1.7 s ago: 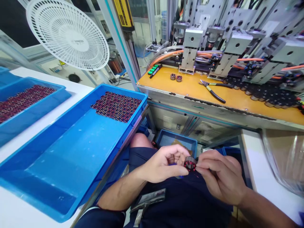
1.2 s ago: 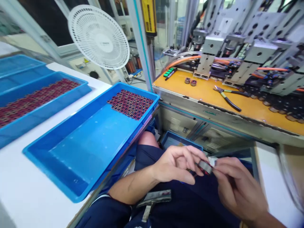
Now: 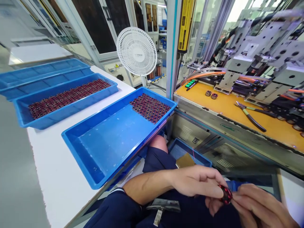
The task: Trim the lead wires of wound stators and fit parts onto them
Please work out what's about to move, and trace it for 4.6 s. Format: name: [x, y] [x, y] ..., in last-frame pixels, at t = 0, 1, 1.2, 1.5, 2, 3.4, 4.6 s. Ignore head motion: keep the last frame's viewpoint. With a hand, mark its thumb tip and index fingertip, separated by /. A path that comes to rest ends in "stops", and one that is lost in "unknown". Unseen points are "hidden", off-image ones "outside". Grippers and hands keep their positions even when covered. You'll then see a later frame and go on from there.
wound stator with red copper coils: [225, 194] [223, 171] [227, 177] [226, 181] [226, 176] [223, 166] [224, 172]
left hand: [221, 193]/[227, 193] [223, 190]/[215, 172] [220, 188]/[210, 164] [223, 175]/[224, 185] [228, 185]/[213, 170] [220, 171]/[224, 159] [223, 178]/[235, 175]
right hand: [234, 202]/[232, 200] [239, 180]/[235, 181] [241, 180]/[239, 183] [242, 185]/[238, 187] [241, 176]/[240, 181] [228, 176]/[229, 170] [243, 184]/[231, 179]

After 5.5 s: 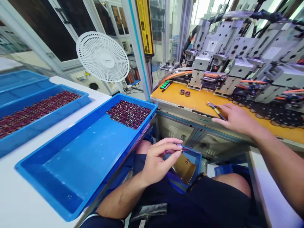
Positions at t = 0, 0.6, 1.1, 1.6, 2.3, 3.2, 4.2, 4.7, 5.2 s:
wound stator with red copper coils: [180, 148] [187, 149] [189, 151] [190, 151] [190, 153] [187, 153] [99, 122] [105, 115] hidden
green and black cutting pliers: [217, 110] [206, 178] [204, 175] [206, 171] [205, 175] [205, 169] [211, 115] [212, 101] [210, 102]
left hand: [180, 154]/[183, 151] [189, 154]/[192, 152] [191, 156]/[194, 154] [191, 157]/[193, 154] [188, 162]/[186, 151] [185, 161]/[184, 149] [104, 118]/[103, 118] [110, 113]/[107, 112] unknown
right hand: [214, 118]/[217, 109] [206, 194]/[202, 167] [205, 189]/[202, 165] [206, 183]/[203, 162] [214, 195]/[207, 169] [206, 181]/[200, 161] unknown

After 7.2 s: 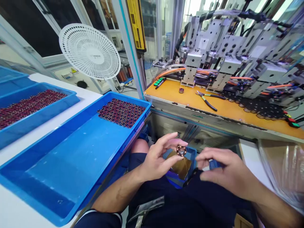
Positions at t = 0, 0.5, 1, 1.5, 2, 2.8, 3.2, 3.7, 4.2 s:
wound stator with red copper coils: [181, 150] [181, 150] [187, 152] [189, 155] [189, 163] [190, 165] [191, 168] [189, 166] [188, 170]
left hand: [182, 160]/[178, 133] [185, 160]/[178, 131] [186, 162]/[187, 144] [190, 165]/[191, 149] [190, 172]/[194, 158] [190, 175]/[193, 160] [191, 179]/[194, 163] [191, 179]/[194, 160] [189, 185]/[193, 166]
right hand: [194, 179]/[194, 170] [194, 152]/[194, 159] [196, 154]/[195, 160] [195, 153]/[198, 161] [198, 154]/[203, 166] [195, 154]/[201, 162] [195, 162]/[198, 171] [197, 165]/[199, 173] [205, 174]/[201, 169]

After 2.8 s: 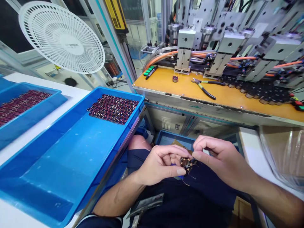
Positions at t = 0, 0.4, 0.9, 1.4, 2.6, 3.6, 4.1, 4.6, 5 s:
wound stator with red copper coils: [186, 164] [187, 166] [185, 166] [183, 170] [188, 164] [189, 170] [189, 176] [190, 158] [186, 169]
left hand: [186, 176]/[189, 158] [187, 180]/[189, 162] [186, 182]/[190, 159] [183, 190]/[188, 167] [186, 172]/[188, 160] [180, 184]/[193, 163] [171, 182]/[180, 158] [183, 185]/[186, 158] [170, 165]/[185, 158]
right hand: [191, 151]/[198, 160] [191, 160]/[195, 170] [193, 165]/[196, 173] [202, 174]/[197, 170] [201, 166]/[197, 169] unknown

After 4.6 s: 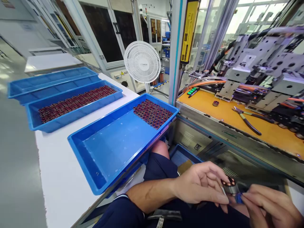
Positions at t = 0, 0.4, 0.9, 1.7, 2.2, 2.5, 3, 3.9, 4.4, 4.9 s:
wound stator with red copper coils: [230, 186] [233, 194] [227, 178] [229, 173] [230, 174] [229, 178] [236, 173] [231, 176] [215, 158] [214, 162]
left hand: [226, 209]/[226, 184] [217, 183]/[226, 183] [227, 200]/[218, 178] [234, 193]/[222, 172] [231, 188]/[230, 171] [230, 190]/[228, 174] [215, 164]/[216, 154] [232, 185]/[234, 173] [216, 164]/[217, 158] [214, 167]/[220, 164]
right hand: [242, 201]/[239, 194] [250, 200]/[243, 199] [245, 183]/[242, 185] [245, 181]/[245, 185] [241, 182]/[242, 195] [230, 182]/[226, 180] [235, 172]/[240, 171] [237, 182]/[239, 186] unknown

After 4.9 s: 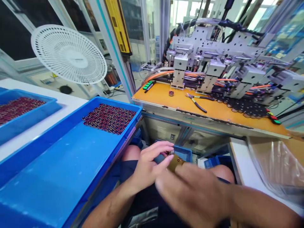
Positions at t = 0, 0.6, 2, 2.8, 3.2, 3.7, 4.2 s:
green and black cutting pliers: [196, 101] [196, 101] [185, 171] [185, 171] [191, 176] [187, 177] [186, 177]
left hand: [172, 156]/[175, 152] [172, 161]/[176, 158] [170, 156]/[173, 153] [169, 157]/[172, 154] [170, 164]/[163, 156] [169, 165]/[165, 159] [168, 164]/[165, 159]

